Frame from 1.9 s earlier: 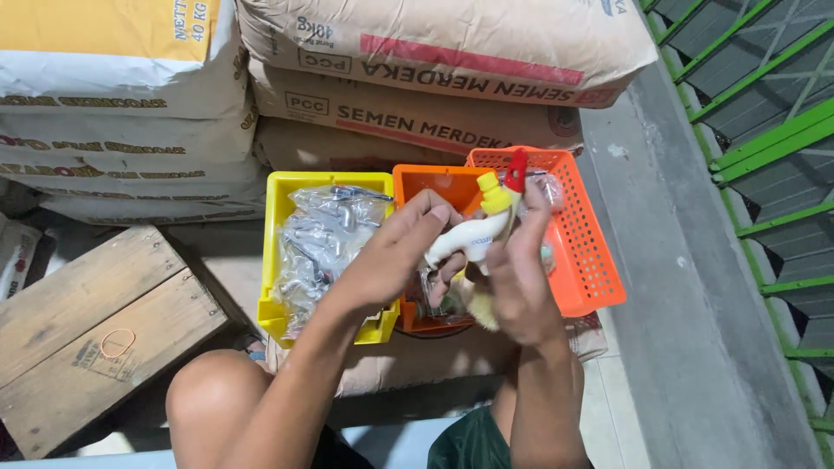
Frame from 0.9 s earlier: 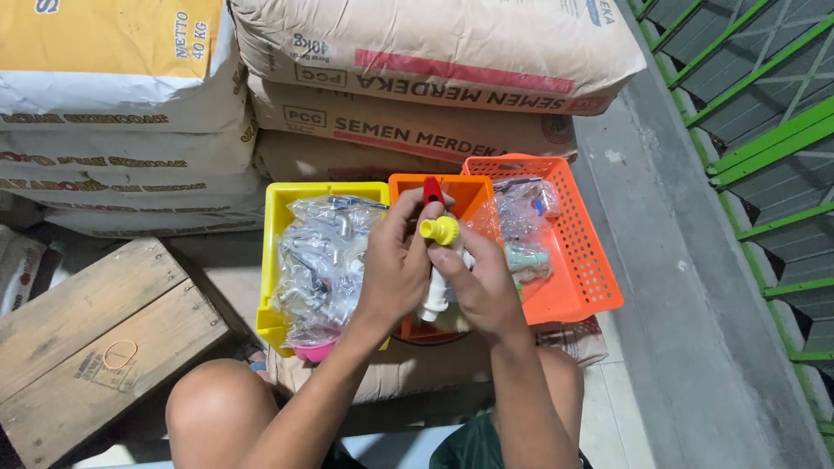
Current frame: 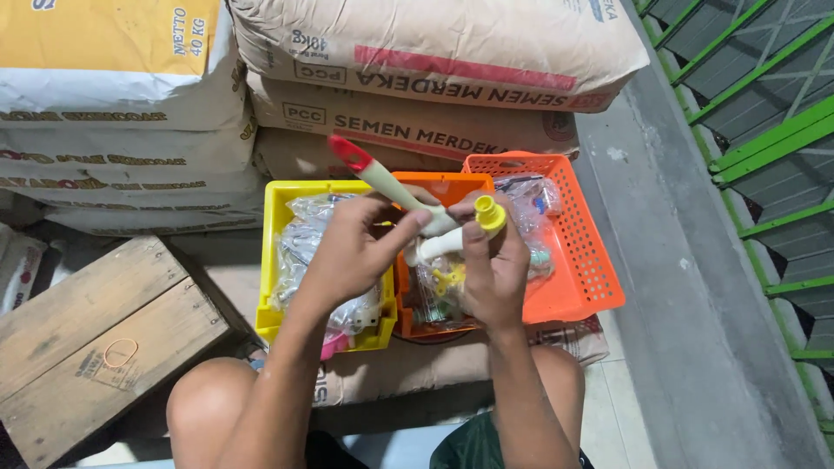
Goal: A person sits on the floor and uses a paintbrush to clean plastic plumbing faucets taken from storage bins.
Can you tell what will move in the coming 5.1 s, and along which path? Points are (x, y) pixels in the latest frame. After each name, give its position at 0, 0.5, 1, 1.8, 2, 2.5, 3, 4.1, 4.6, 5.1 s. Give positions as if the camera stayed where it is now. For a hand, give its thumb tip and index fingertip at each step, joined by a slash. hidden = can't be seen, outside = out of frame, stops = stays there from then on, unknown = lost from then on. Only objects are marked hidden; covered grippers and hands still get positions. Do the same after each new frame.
paintbrush with cream and red handle: (420, 208) (369, 201) (347, 192) (334, 183) (353, 193) (342, 178) (337, 183) (366, 200) (307, 174) (363, 202)
white plastic faucet with yellow nozzle: (456, 238) (483, 207) (478, 204) (454, 218) (464, 221) (474, 223) (470, 222) (467, 192) (455, 215) (475, 206)
left hand: (415, 225)/(419, 211) (396, 197)/(376, 192) (375, 192)/(360, 182) (367, 186)/(367, 171) (390, 196)/(387, 180) (368, 177)/(376, 166) (372, 201)/(374, 179) (400, 213)/(400, 191) (349, 169)/(334, 149) (398, 217)/(401, 197)
right hand: (471, 221)/(451, 208) (510, 205)/(493, 218) (504, 206)/(494, 211) (468, 225)/(471, 212) (467, 227)/(467, 215) (459, 245)/(472, 222) (463, 245)/(471, 221) (488, 219)/(470, 212) (481, 227)/(463, 210) (503, 218)/(488, 200)

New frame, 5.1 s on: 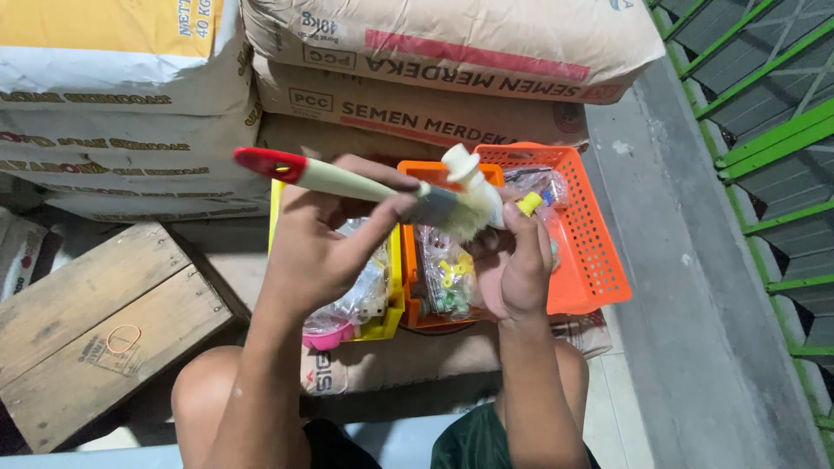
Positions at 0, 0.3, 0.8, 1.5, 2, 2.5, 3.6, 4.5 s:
paintbrush with cream and red handle: (371, 191) (351, 172) (369, 181) (343, 170) (348, 172) (372, 180) (360, 183) (353, 182)
left hand: (408, 208)/(411, 187) (394, 182)/(386, 156) (410, 190)/(405, 172) (377, 178)/(374, 159) (385, 181)/(380, 159) (404, 191)/(402, 175) (394, 201)/(394, 182) (394, 195)/(389, 173)
right hand: (514, 211)/(498, 191) (517, 204)/(496, 184) (514, 212)/(500, 194) (505, 218)/(493, 197) (510, 214)/(502, 195) (503, 215)/(497, 196) (496, 210)/(478, 196) (487, 225)/(488, 196)

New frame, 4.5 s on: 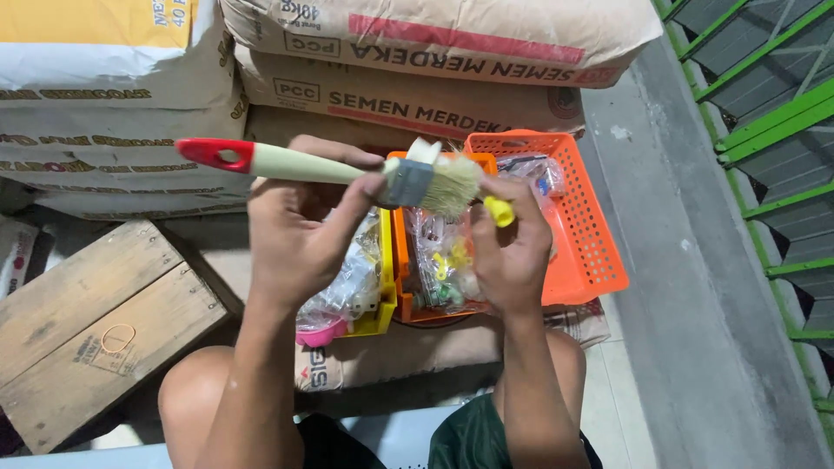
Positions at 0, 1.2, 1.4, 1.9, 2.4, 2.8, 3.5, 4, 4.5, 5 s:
paintbrush with cream and red handle: (335, 172) (329, 164) (334, 160) (303, 149) (332, 169) (334, 170) (330, 165) (337, 165) (348, 158) (356, 165)
white plastic faucet with yellow nozzle: (463, 185) (459, 181) (456, 185) (455, 182) (452, 187) (454, 188) (470, 175) (480, 172) (460, 195) (465, 198)
left hand: (378, 184)/(372, 162) (369, 170)/(363, 149) (368, 166)/(362, 151) (337, 151)/(334, 134) (366, 174)/(359, 160) (371, 177)/(364, 164) (367, 175)/(360, 162) (370, 171)/(362, 160) (370, 156)/(367, 145) (389, 172)/(378, 155)
right hand: (479, 213)/(478, 183) (461, 206)/(482, 178) (458, 203)/(482, 178) (471, 200)/(495, 178) (456, 206)/(478, 181) (458, 201)/(479, 179) (487, 185)/(502, 176) (507, 182)/(516, 176) (461, 206)/(475, 175) (470, 210)/(482, 180)

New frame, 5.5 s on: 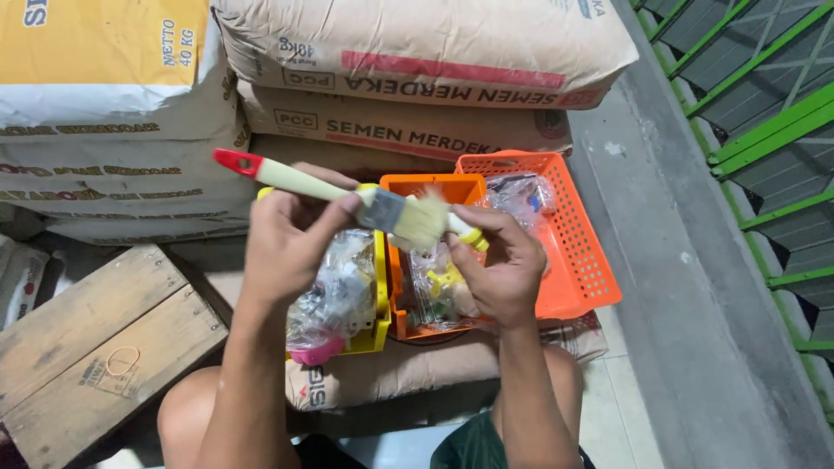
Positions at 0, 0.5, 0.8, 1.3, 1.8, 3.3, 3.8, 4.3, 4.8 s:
paintbrush with cream and red handle: (335, 194) (301, 183) (348, 200) (337, 197) (344, 196) (374, 207) (364, 210) (351, 207) (350, 205)
white plastic faucet with yellow nozzle: (448, 221) (481, 203) (480, 229) (483, 241) (508, 246) (450, 272) (459, 261) (468, 251) (464, 254)
left hand: (356, 199)/(352, 183) (333, 181)/(327, 171) (384, 202)/(379, 189) (359, 197)/(354, 185) (365, 198)/(365, 183) (391, 216)/(390, 195) (389, 220)/(386, 199) (378, 221)/(377, 199) (374, 219)/(374, 202)
right hand: (448, 238)/(459, 212) (511, 211)/(522, 188) (506, 205)/(496, 195) (510, 210)/(488, 205) (528, 209)/(509, 204) (431, 280)/(451, 201) (445, 278)/(438, 241) (459, 259)/(444, 218) (461, 255)/(437, 221)

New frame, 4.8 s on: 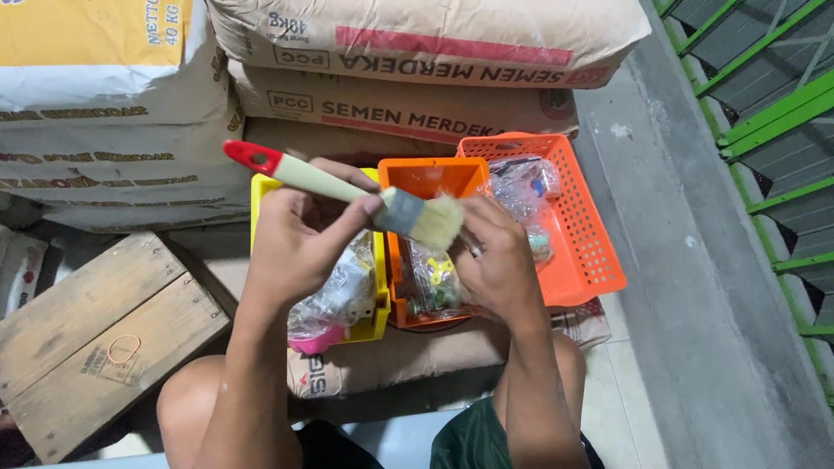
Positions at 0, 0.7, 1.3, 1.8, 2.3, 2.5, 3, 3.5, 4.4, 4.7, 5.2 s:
paintbrush with cream and red handle: (349, 193) (348, 178) (338, 179) (376, 192) (330, 172) (360, 193) (381, 195) (369, 194) (374, 203) (375, 201) (337, 196)
white plastic faucet with yellow nozzle: (469, 244) (478, 222) (482, 221) (484, 206) (515, 195) (497, 184) (508, 166) (480, 175) (464, 178) (459, 183) (455, 186)
left hand: (375, 208)/(374, 190) (366, 187)/(366, 169) (362, 188)/(357, 169) (393, 206)/(389, 180) (357, 175)/(347, 165) (389, 197)/(370, 190) (411, 201)/(395, 189) (403, 196)/(383, 184) (401, 193)/(381, 186) (402, 191)/(388, 184) (368, 188)/(346, 177)
right hand: (466, 245)/(440, 209) (460, 240)/(462, 214) (469, 239)/(487, 211) (494, 229)/(526, 204) (551, 205)/(551, 190) (517, 207)/(513, 184) (508, 207)/(475, 199) (477, 225)/(460, 220) (482, 199)/(490, 165) (473, 205)/(485, 166) (462, 205)/(476, 162)

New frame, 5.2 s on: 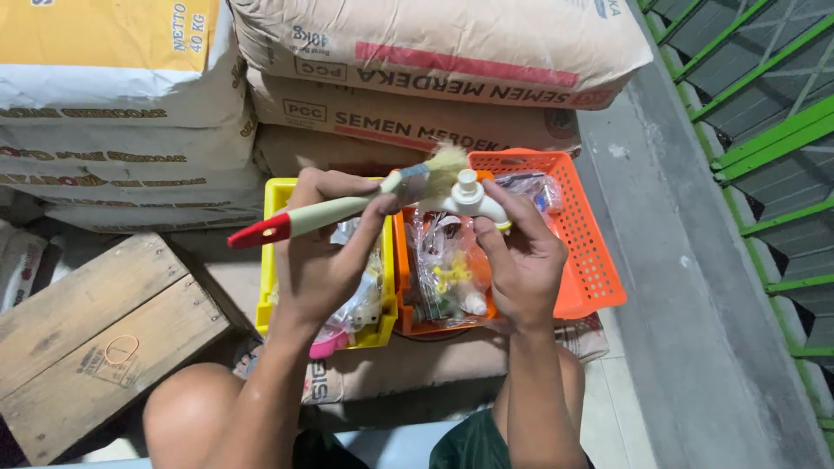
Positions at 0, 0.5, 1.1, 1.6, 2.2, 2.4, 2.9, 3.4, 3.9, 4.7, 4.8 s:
paintbrush with cream and red handle: (358, 205) (332, 185) (354, 178) (359, 183) (362, 182) (360, 185) (348, 180) (351, 181) (357, 180) (328, 165) (330, 169)
white plastic faucet with yellow nozzle: (468, 199) (479, 190) (490, 201) (465, 204) (478, 206) (472, 207) (478, 205) (476, 206) (481, 194) (485, 207) (481, 205)
left hand: (389, 198)/(368, 187) (363, 184)/(351, 175) (380, 177)/(372, 167) (378, 181)/(369, 174) (380, 181)/(373, 176) (378, 183)/(371, 177) (364, 178)/(358, 172) (371, 182)/(361, 174) (386, 177)/(374, 167) (336, 166)/(344, 158) (342, 167)/(348, 160)
right hand: (474, 218)/(489, 177) (483, 210)/(496, 175) (508, 220)/(503, 198) (478, 226)/(478, 200) (499, 230)/(497, 208) (488, 229)/(485, 208) (498, 229)/(494, 210) (497, 223)/(492, 205) (502, 217)/(501, 194) (504, 233)/(508, 198) (501, 229)/(505, 194)

